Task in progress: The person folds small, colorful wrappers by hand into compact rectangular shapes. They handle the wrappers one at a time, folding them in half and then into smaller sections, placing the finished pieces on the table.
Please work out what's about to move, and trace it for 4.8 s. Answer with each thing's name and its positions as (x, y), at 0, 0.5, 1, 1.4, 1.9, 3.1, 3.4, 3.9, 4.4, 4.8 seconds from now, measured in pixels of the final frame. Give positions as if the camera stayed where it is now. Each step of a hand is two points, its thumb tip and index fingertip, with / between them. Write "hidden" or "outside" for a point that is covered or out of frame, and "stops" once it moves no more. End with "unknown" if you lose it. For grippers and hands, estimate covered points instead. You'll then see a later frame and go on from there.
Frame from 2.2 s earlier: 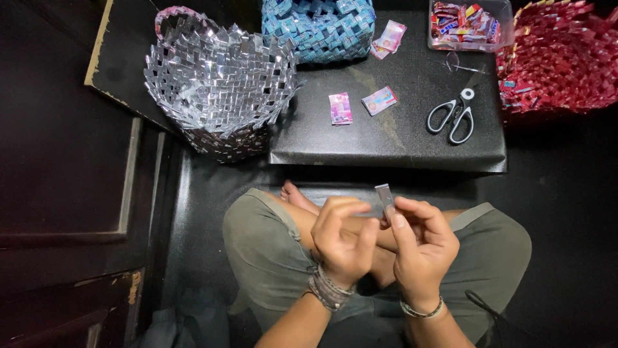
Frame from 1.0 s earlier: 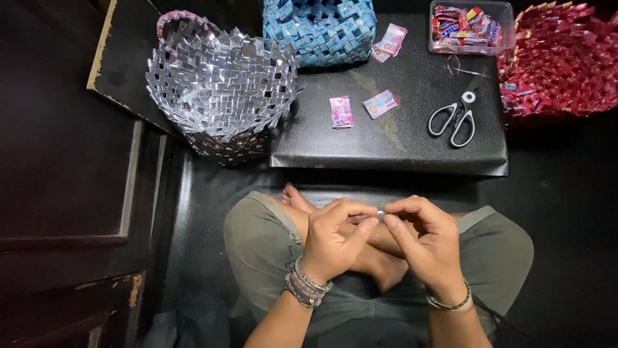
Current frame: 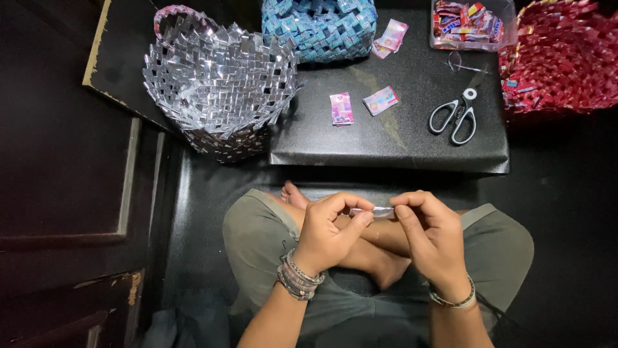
silver folded wrapper strip: (375, 212) (373, 210) (374, 213) (374, 208) (377, 214) (370, 200) (379, 203) (374, 196) (364, 108) (351, 54)
left hand: (368, 212)/(370, 208) (364, 208)/(367, 208) (365, 212)/(366, 213) (365, 204)/(367, 204) (373, 213)/(376, 212) (372, 203)/(371, 181) (377, 199)/(376, 206) (356, 191)/(370, 201) (320, 110)/(321, 115) (311, 109)/(316, 114)
right hand: (400, 207)/(393, 205) (380, 215)/(379, 215) (382, 217)/(382, 221) (387, 210)/(381, 206) (383, 216)/(383, 213) (389, 201)/(386, 197) (388, 202)/(394, 189) (389, 198)/(394, 191) (374, 118)/(379, 114) (358, 62)/(364, 62)

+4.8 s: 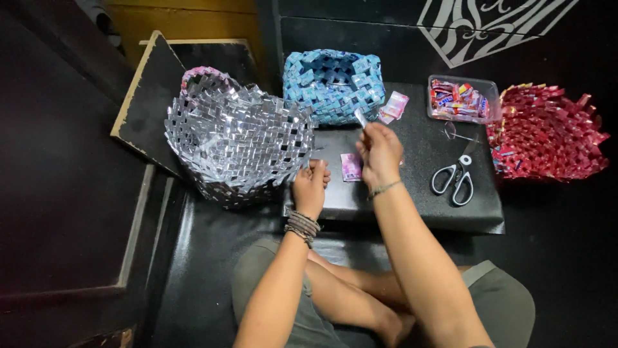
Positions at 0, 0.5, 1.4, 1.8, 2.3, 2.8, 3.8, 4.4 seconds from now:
pink and yellow wrapper with silver lining: hidden hidden (388, 159) (387, 161) (360, 172) (364, 172) (360, 172) (360, 175)
left hand: (322, 163)/(326, 167) (332, 166)/(335, 171) (334, 170)/(337, 177) (343, 173)/(344, 177) (355, 176)/(350, 170) (348, 177)/(348, 170) stops
right hand: (368, 126)/(372, 125) (357, 94)/(361, 90) (381, 167)/(407, 153) (381, 166)/(390, 168) (363, 180)/(360, 177) (369, 169)/(374, 171) (368, 177)/(372, 158) (370, 174)/(376, 167)

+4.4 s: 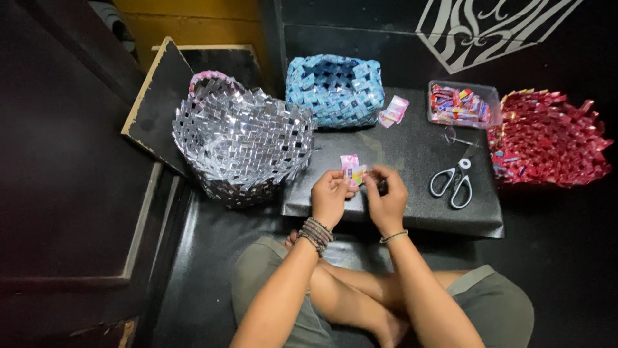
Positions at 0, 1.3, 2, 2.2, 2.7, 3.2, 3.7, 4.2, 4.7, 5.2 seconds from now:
pink and yellow wrapper with silver lining: (356, 177) (374, 186) (394, 191) (400, 191) (362, 181) (360, 189) (359, 187) (362, 183) stops
pink Klin logo wrapper: hidden hidden (362, 169) (432, 153) stops
pink and purple wrapper: (350, 163) (350, 163) (354, 162) (398, 159) stops
left hand: (348, 179)/(347, 175) (353, 182)/(355, 179) (361, 184)/(349, 157) (368, 184)/(364, 158) (353, 184)/(352, 185) (357, 188)/(352, 195) (361, 186)/(352, 199) (358, 182)/(346, 179) (360, 183)/(357, 189) (361, 184)/(363, 185)
right hand: (367, 177)/(373, 170) (382, 183)/(384, 185) (404, 191)/(405, 194) (409, 191)/(408, 193) (370, 175)/(369, 182) (365, 181)/(369, 197) (367, 183)/(363, 178) (371, 183)/(364, 186) (379, 185)/(373, 190) (375, 180)/(369, 192)

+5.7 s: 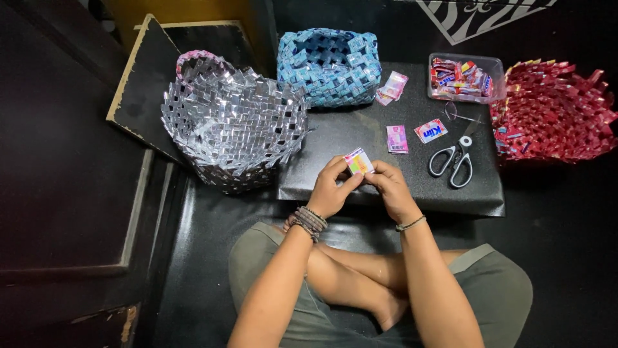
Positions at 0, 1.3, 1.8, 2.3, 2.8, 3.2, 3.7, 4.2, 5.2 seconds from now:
pink and yellow wrapper with silver lining: (358, 162) (363, 172) (361, 171) (360, 171) (365, 166) (363, 163) (361, 168) (363, 183) (349, 195)
left hand: (363, 173)/(362, 170) (355, 170)/(353, 168) (352, 176)/(355, 156) (344, 170)/(352, 160) (357, 171)/(359, 171) (354, 167)/(358, 168) (352, 167)/(355, 167) (352, 176)/(354, 182) (357, 175)/(354, 187)
right hand: (367, 173)/(362, 174) (359, 178)/(365, 174) (365, 166)/(363, 175) (352, 183)/(364, 183) (369, 170)/(370, 148) (366, 167)/(366, 155) (370, 169)/(376, 165) (371, 176)/(367, 165) (358, 197)/(352, 166)

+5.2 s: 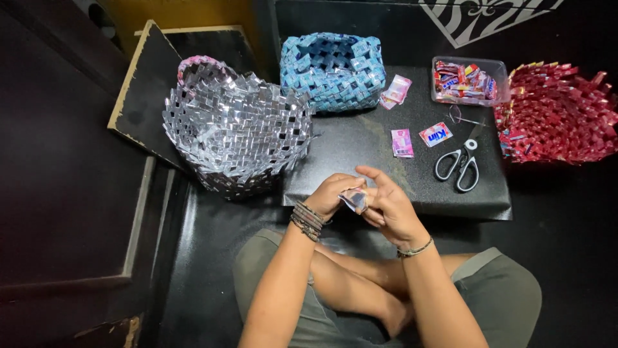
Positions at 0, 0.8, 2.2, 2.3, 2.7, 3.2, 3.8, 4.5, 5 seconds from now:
pink and yellow wrapper with silver lining: (354, 199) (363, 177) (364, 181) (368, 179) (376, 183) (369, 185) (374, 184) (371, 181) (362, 181)
left hand: (362, 179)/(359, 191) (363, 173)/(359, 190) (355, 172)/(359, 183) (360, 173)/(363, 178) (370, 179)/(376, 183) (363, 176)/(369, 185) (370, 179)/(374, 193) (375, 182)/(378, 189) (358, 171)/(372, 177)
right hand: (364, 201)/(357, 170) (369, 188)/(378, 157) (366, 196)/(374, 164) (367, 191)/(378, 161) (379, 194)/(385, 157) (373, 193)/(380, 162) (378, 192)/(386, 161) (379, 188)/(386, 157) (364, 196)/(377, 162)

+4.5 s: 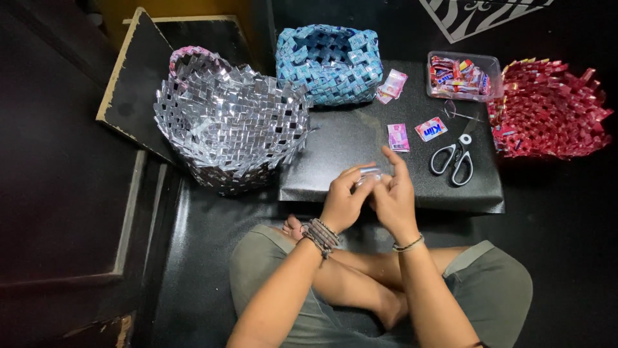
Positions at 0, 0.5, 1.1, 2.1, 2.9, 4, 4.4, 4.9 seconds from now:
pink and yellow wrapper with silver lining: (369, 176) (360, 176) (370, 178) (370, 177) (368, 180) (366, 172) (363, 173) (352, 168)
left hand: (374, 177)/(377, 184) (357, 166)/(370, 173) (369, 177)/(382, 175) (365, 171)/(371, 189) (365, 169)/(368, 187) (364, 172)/(375, 175) (356, 167)/(374, 170) (347, 156)/(369, 161)
right hand: (376, 183)/(383, 152) (362, 192)/(374, 158) (372, 187)/(385, 150) (367, 185)/(373, 153) (377, 187)/(380, 156) (373, 180)/(381, 149) (368, 183)/(375, 149) (360, 186)/(372, 148)

